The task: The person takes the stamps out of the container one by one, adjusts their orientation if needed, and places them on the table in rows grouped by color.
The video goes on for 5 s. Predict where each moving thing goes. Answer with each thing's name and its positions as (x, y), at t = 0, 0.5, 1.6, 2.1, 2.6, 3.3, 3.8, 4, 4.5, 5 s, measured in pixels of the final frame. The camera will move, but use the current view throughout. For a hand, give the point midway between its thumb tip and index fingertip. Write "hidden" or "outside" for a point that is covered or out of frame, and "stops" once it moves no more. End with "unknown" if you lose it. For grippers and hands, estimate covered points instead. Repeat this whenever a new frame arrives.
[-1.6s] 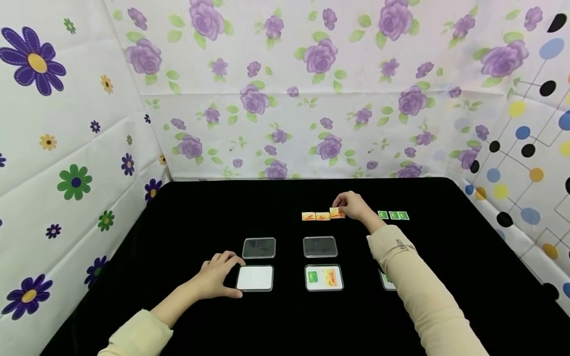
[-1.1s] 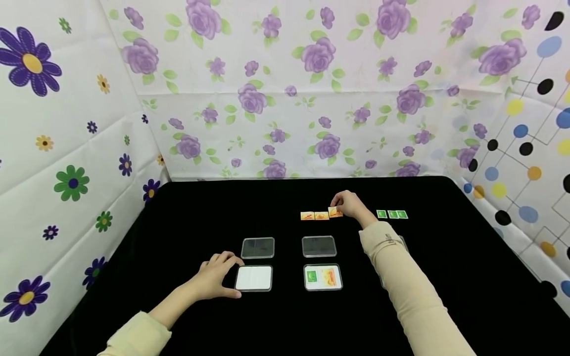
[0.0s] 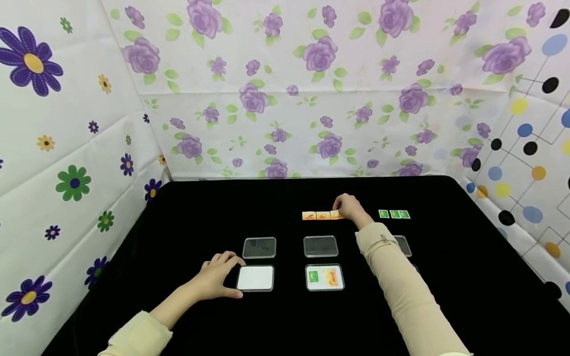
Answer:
left hand: (241, 276) (242, 276) (241, 276) (241, 276) (242, 276) (241, 276) (243, 276) (247, 275) (268, 270) (293, 265)
right hand: (334, 210) (333, 210) (335, 209) (338, 209) (340, 208) (344, 213) (348, 218) (350, 219) (355, 222) (355, 231)

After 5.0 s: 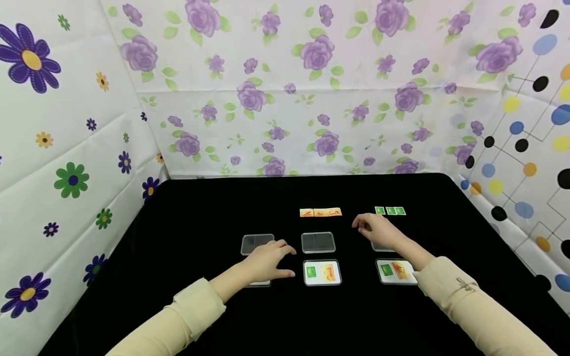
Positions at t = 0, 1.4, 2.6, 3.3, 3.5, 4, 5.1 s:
left hand: (291, 261) (306, 271) stops
right hand: (352, 227) (326, 252) (310, 265) (307, 265) stops

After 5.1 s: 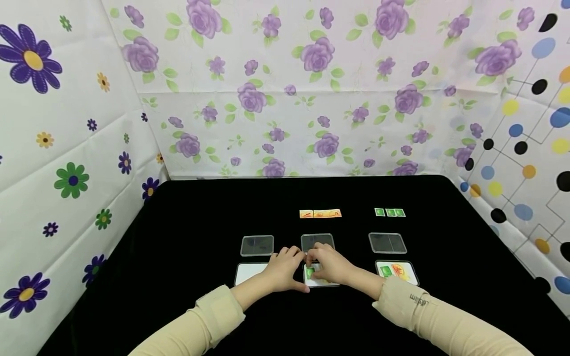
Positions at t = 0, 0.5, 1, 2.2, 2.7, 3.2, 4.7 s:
green stamp: (311, 273) (311, 272) (311, 272) (314, 266) (322, 260) (328, 253) (348, 226)
right hand: (307, 271) (307, 271) (307, 269) (311, 260) (317, 254) (324, 247) (344, 221)

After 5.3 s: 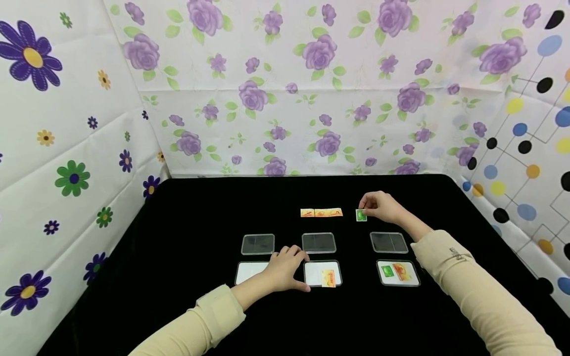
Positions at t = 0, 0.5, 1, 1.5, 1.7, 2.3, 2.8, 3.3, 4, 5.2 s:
green stamp: (361, 215) (368, 213) stops
right hand: (357, 210) (363, 208) (368, 206) (369, 207) (370, 207) (369, 207) (368, 208) (367, 207) (369, 205) (373, 208)

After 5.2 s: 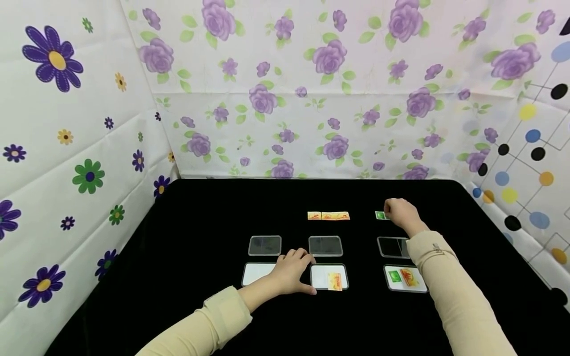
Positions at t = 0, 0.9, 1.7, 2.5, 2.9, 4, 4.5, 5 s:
right hand: (380, 212) (380, 220) (365, 222) (350, 236) (338, 250) (328, 275) stops

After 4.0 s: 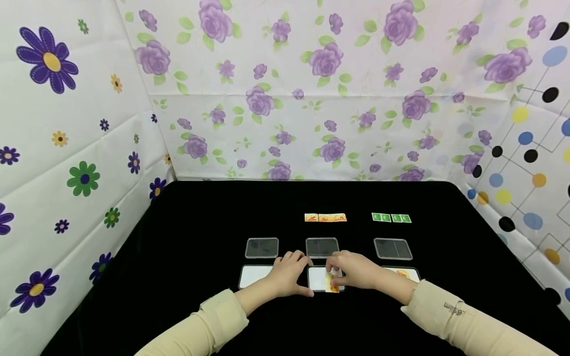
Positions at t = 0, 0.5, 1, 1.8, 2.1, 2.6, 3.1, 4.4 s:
orange stamp: (331, 283) (332, 282) (332, 282) (334, 285) (334, 280) (334, 267) (334, 255) (343, 240)
right hand: (325, 277) (326, 279) (325, 279) (326, 276) (327, 271) (328, 259) (331, 248) (342, 234)

